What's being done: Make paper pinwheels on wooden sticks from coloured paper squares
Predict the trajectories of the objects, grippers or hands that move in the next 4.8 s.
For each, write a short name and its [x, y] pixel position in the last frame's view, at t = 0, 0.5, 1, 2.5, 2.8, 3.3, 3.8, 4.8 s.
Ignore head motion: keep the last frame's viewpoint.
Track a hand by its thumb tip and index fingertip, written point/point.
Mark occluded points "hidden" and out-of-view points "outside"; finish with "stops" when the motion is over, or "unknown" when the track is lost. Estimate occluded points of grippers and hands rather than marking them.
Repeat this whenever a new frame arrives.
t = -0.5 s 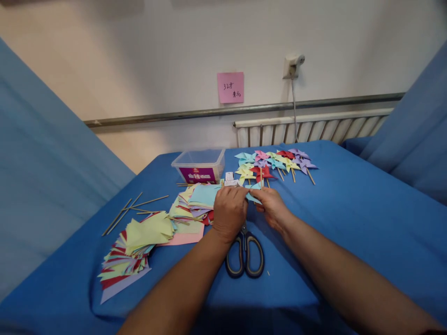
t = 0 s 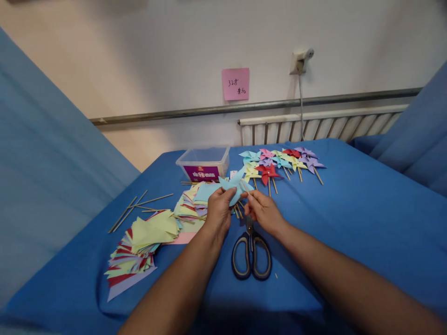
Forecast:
right hand: [246, 194]/[242, 199] [245, 197]/[243, 205] [245, 195]/[243, 205] [243, 198]/[243, 206] [242, 197]/[244, 206] [242, 198]/[245, 206] [250, 204]/[239, 189] [245, 203]/[239, 191]

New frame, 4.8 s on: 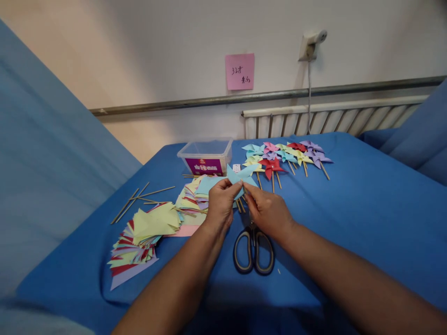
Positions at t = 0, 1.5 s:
light blue paper pinwheel: [242, 180] [252, 185]
thin wooden stick: [249, 199] [259, 213]
left hand: [245, 182]/[240, 183] [255, 188]/[249, 185]
right hand: [247, 197]/[241, 184] [251, 188]/[251, 183]

